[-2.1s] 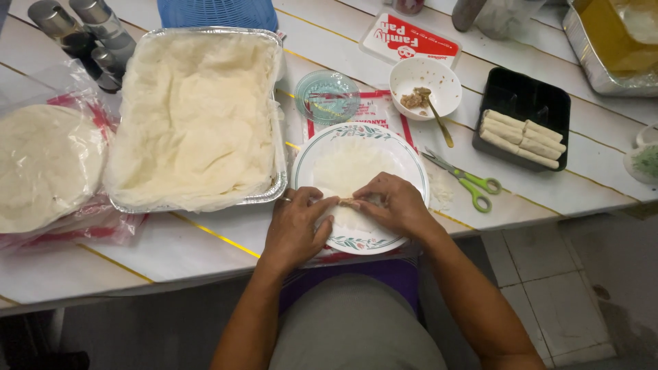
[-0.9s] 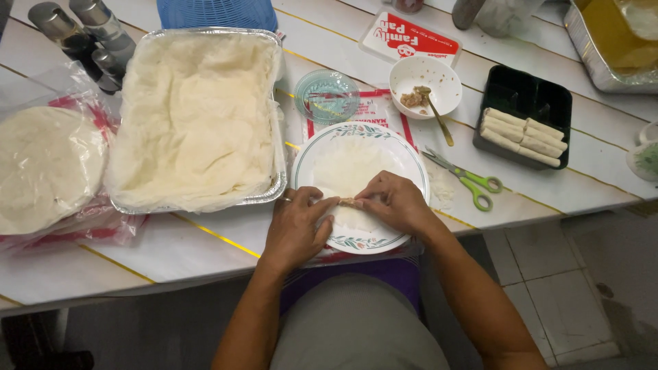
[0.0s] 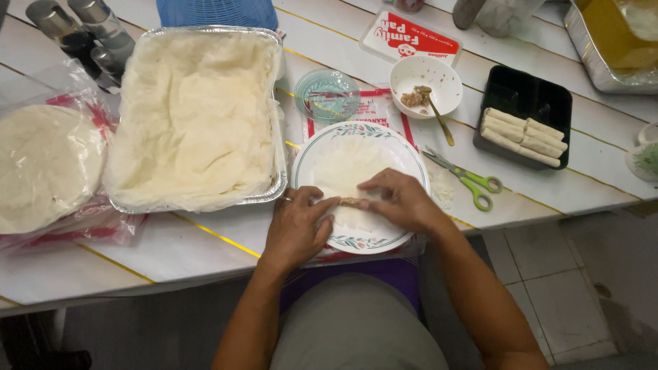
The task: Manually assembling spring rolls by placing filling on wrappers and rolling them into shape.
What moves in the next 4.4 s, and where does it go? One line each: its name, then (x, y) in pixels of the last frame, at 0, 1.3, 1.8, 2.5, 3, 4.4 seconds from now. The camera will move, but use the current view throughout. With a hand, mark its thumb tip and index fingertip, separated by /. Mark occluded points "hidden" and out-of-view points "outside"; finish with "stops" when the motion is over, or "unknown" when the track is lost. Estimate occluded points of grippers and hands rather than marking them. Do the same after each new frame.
right hand: (365, 204)/(360, 189) (383, 203)/(379, 197) (388, 201)/(383, 199) (378, 203)/(375, 199) (376, 204)/(374, 200) (390, 194)/(381, 188)

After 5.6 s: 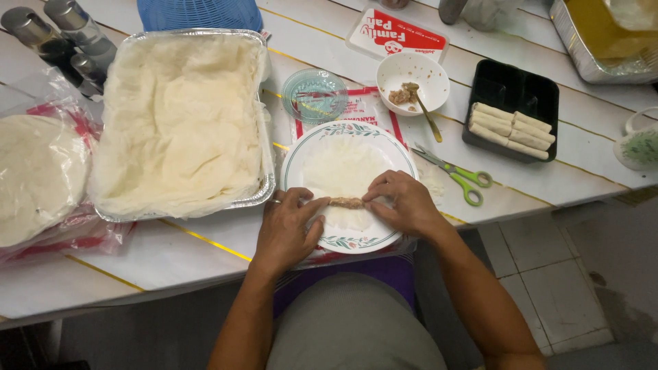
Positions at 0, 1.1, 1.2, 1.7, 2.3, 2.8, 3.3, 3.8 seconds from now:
right hand: (369, 205)/(366, 200) (381, 200)/(371, 203) (380, 203)/(371, 206) (380, 202)/(371, 200) (368, 205)/(365, 192) (350, 208)/(345, 197) (345, 213)/(335, 193) (349, 217)/(340, 193)

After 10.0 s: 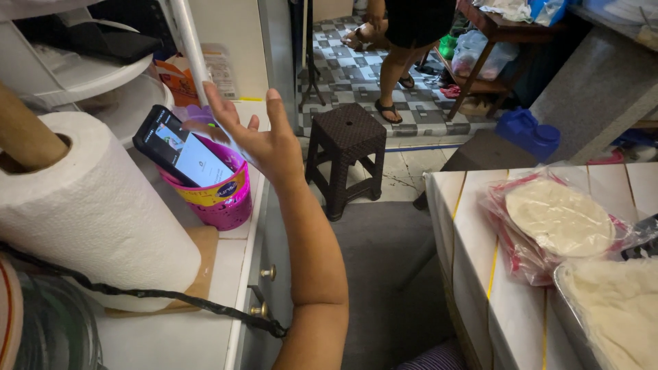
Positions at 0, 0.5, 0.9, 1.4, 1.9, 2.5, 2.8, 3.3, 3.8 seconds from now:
left hand: (272, 91)/(212, 84) (280, 99)/(222, 88) (408, 149)/(375, 110) outside/(635, 341) outside outside outside outside outside

